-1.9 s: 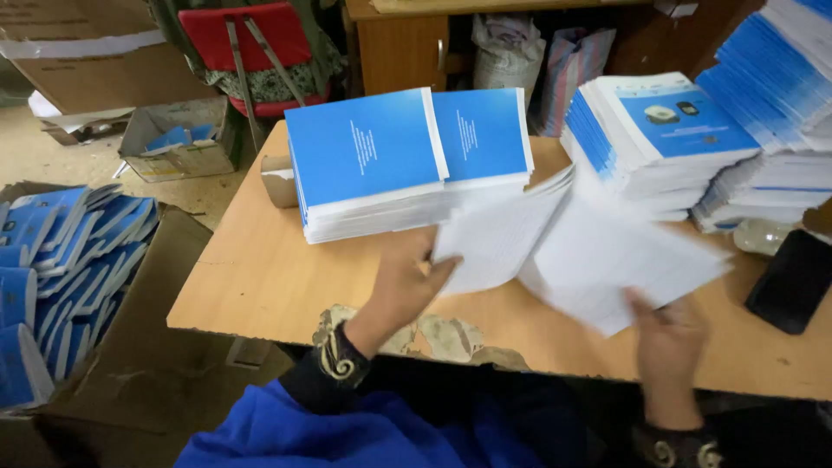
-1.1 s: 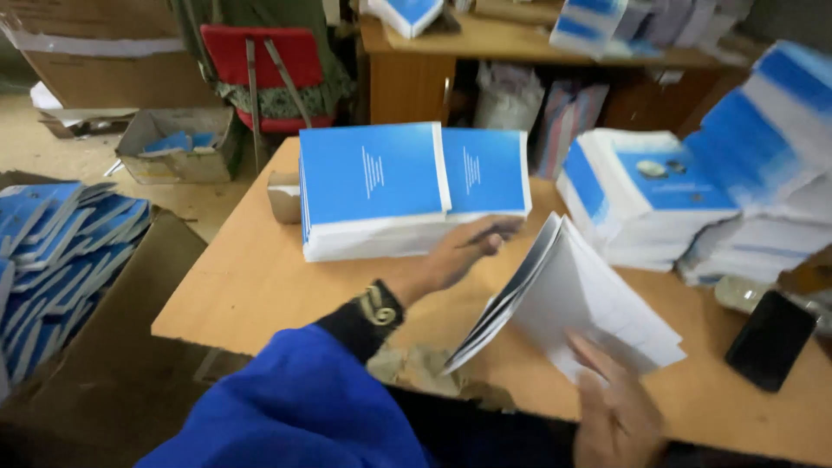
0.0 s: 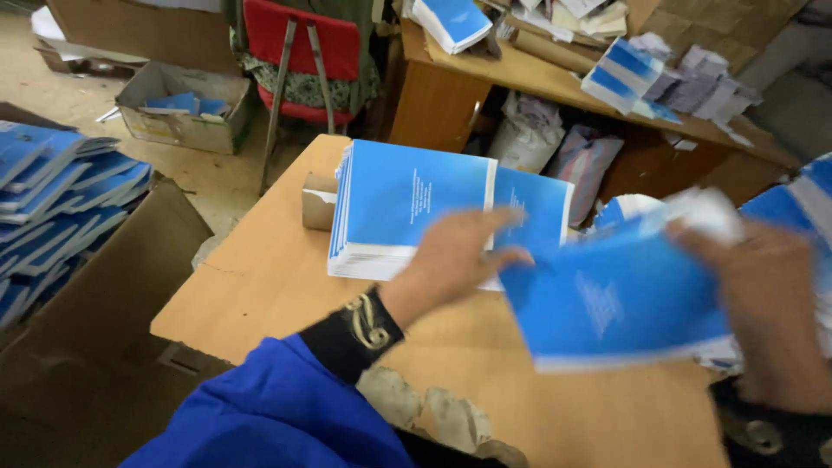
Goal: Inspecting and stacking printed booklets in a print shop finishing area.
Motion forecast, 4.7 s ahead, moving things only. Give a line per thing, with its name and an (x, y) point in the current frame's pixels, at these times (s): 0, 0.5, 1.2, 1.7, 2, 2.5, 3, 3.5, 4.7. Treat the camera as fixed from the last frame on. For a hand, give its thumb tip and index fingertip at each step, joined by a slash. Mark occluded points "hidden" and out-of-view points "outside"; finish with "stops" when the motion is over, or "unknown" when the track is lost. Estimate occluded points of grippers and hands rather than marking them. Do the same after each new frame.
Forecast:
blue-covered booklet: (618, 289) (517, 209) stops
blue-covered booklet: (699, 257) (699, 257) (693, 240) (689, 286) (573, 336) (572, 337) (546, 348) (586, 355) (583, 365)
left hand: (526, 261)/(525, 219) (405, 206)/(433, 178) (432, 210)/(439, 182) (506, 306)/(523, 285) (605, 435)/(570, 350) (519, 361)/(514, 345) (487, 321)/(490, 313) (537, 391)/(533, 347) outside/(625, 433)
right hand: (671, 225)/(722, 223) (568, 168)/(569, 181) (633, 230)/(693, 226) (708, 341)/(704, 343) (603, 415)/(589, 408) (622, 432)/(625, 439) (667, 436)/(664, 440) (639, 431)/(652, 416) outside/(595, 428)

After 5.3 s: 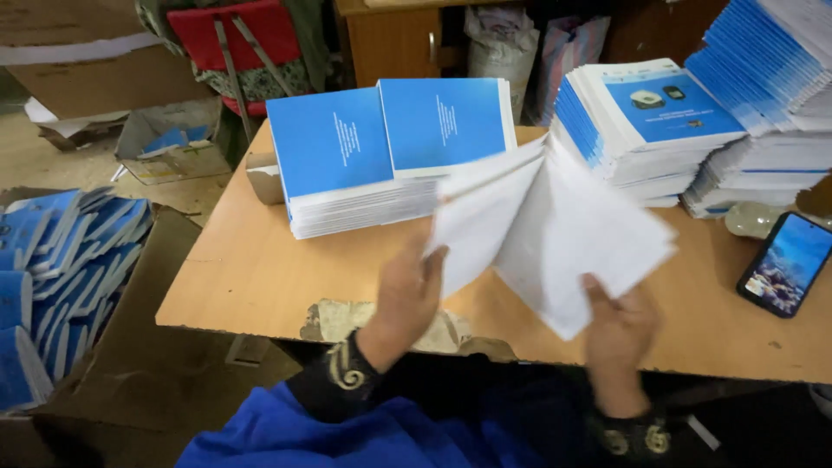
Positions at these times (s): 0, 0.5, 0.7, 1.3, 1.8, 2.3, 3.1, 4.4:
blue-covered booklet: (539, 227) (536, 237) (541, 251) (543, 248) (556, 263) (493, 189) (368, 131) (354, 135)
left hand: (442, 254)/(438, 221) (438, 294)/(432, 286) (441, 321)/(445, 278) (493, 218)/(513, 200) (479, 255)/(474, 254) (403, 204)/(391, 163) (247, 159)/(221, 134) (310, 182)/(298, 154)
right hand: (587, 278)/(597, 268) (584, 294)/(590, 281) (582, 305)/(586, 291) (537, 270)/(513, 238) (618, 208)/(585, 220) (496, 126)/(518, 151) (410, 81)/(421, 91) (646, 180)/(641, 175)

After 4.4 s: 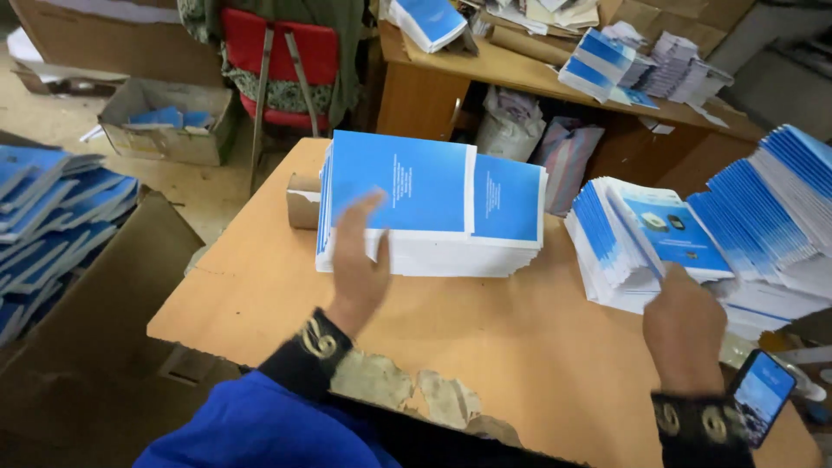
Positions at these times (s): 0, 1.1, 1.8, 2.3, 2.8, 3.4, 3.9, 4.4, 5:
blue-covered booklet: (670, 234) (520, 302) (531, 315) (531, 329) (539, 332) (536, 332) (567, 338) (576, 338) (604, 298)
left hand: (385, 230)/(384, 202) (456, 338)/(460, 312) (463, 370)/(465, 345) (556, 433)/(544, 368) (533, 407)/(546, 370) (447, 344)/(447, 313) (489, 398)/(496, 340) (541, 313)/(555, 311) (551, 294)/(538, 291)
right hand: (670, 298)/(664, 291) (574, 392)/(586, 380) (576, 395)/(578, 381) (566, 416)/(531, 394) (534, 413)/(542, 379) (596, 391)/(605, 375) (637, 414)/(638, 400) (628, 346)/(563, 305) (625, 256)/(630, 296)

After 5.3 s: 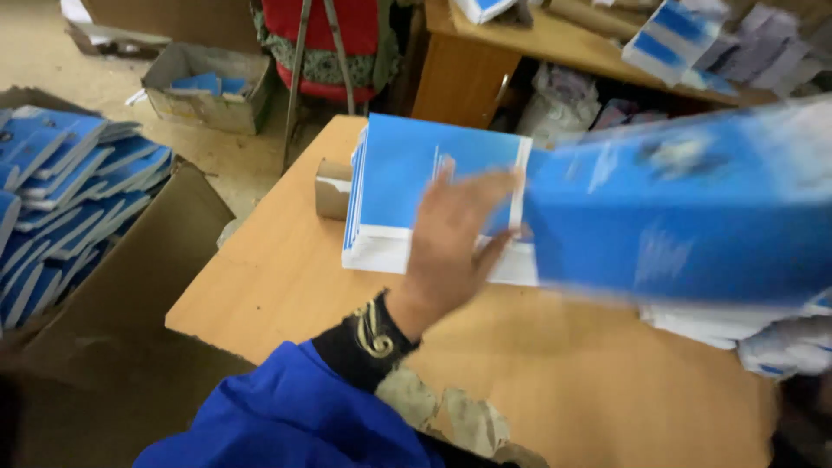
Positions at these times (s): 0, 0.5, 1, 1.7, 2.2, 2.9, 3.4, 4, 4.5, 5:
blue-covered booklet: (612, 266) (563, 192) (568, 191) (553, 194) (553, 199) (549, 206) stops
blue-covered booklet: (735, 239) (735, 239) (735, 239) (735, 239) (735, 239) (735, 239) (751, 274) (558, 350) (606, 338) (593, 359)
left hand: (524, 224)/(521, 185) (435, 199)/(453, 160) (465, 224)/(484, 171) (470, 212)/(472, 171) (463, 208)/(474, 178) (459, 214)/(417, 149) (484, 221)/(465, 164) (601, 458)/(579, 384) (490, 353)/(495, 337) (519, 423)/(524, 381)

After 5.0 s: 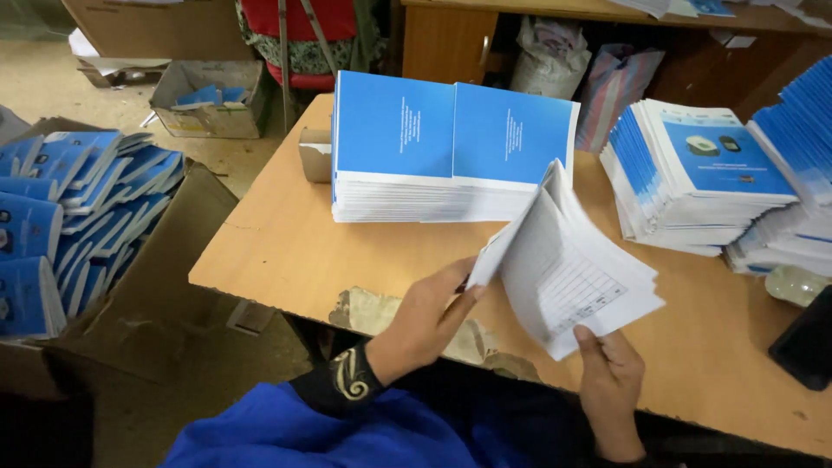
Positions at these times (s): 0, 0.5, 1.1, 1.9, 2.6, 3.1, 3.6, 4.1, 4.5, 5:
blue-covered booklet: (566, 260) (566, 275) (562, 290) (564, 267) (574, 272) (569, 284) (575, 231) (475, 157) (426, 121) (414, 119)
left hand: (477, 288)/(483, 260) (524, 346)/(537, 294) (536, 349)/(540, 327) (461, 286)/(466, 257) (479, 243)/(504, 212) (535, 254)/(560, 234) (519, 244)/(522, 216) (285, 56)/(302, 31) (310, 90)/(311, 60) (332, 95)/(321, 62)
right hand: (587, 330)/(588, 313) (565, 353)/(549, 329) (556, 364)/(562, 319) (590, 327)/(596, 320) unknown

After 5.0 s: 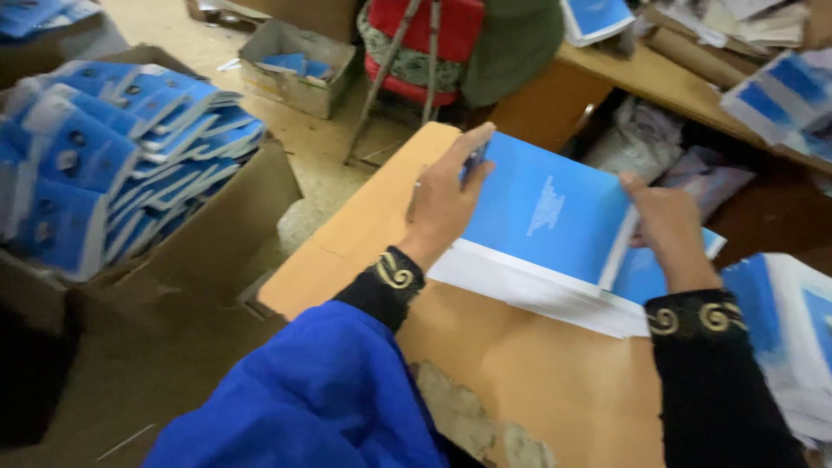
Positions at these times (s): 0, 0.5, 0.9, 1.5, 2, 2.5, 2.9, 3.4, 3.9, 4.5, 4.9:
blue-covered booklet: (806, 319) (806, 319) outside (646, 419) (676, 411) (649, 410) (659, 428) (646, 425) (640, 420) (676, 434) (653, 413)
left hand: (485, 166)/(489, 130) (485, 174)/(489, 134) (562, 292)/(573, 262) outside (582, 427)/(603, 385) outside/(631, 427) outside outside outside (584, 424)/(579, 382) (585, 458)/(554, 455)
right hand: (625, 177)/(629, 215) (754, 347)/(817, 373) outside outside outside outside outside outside outside outside outside

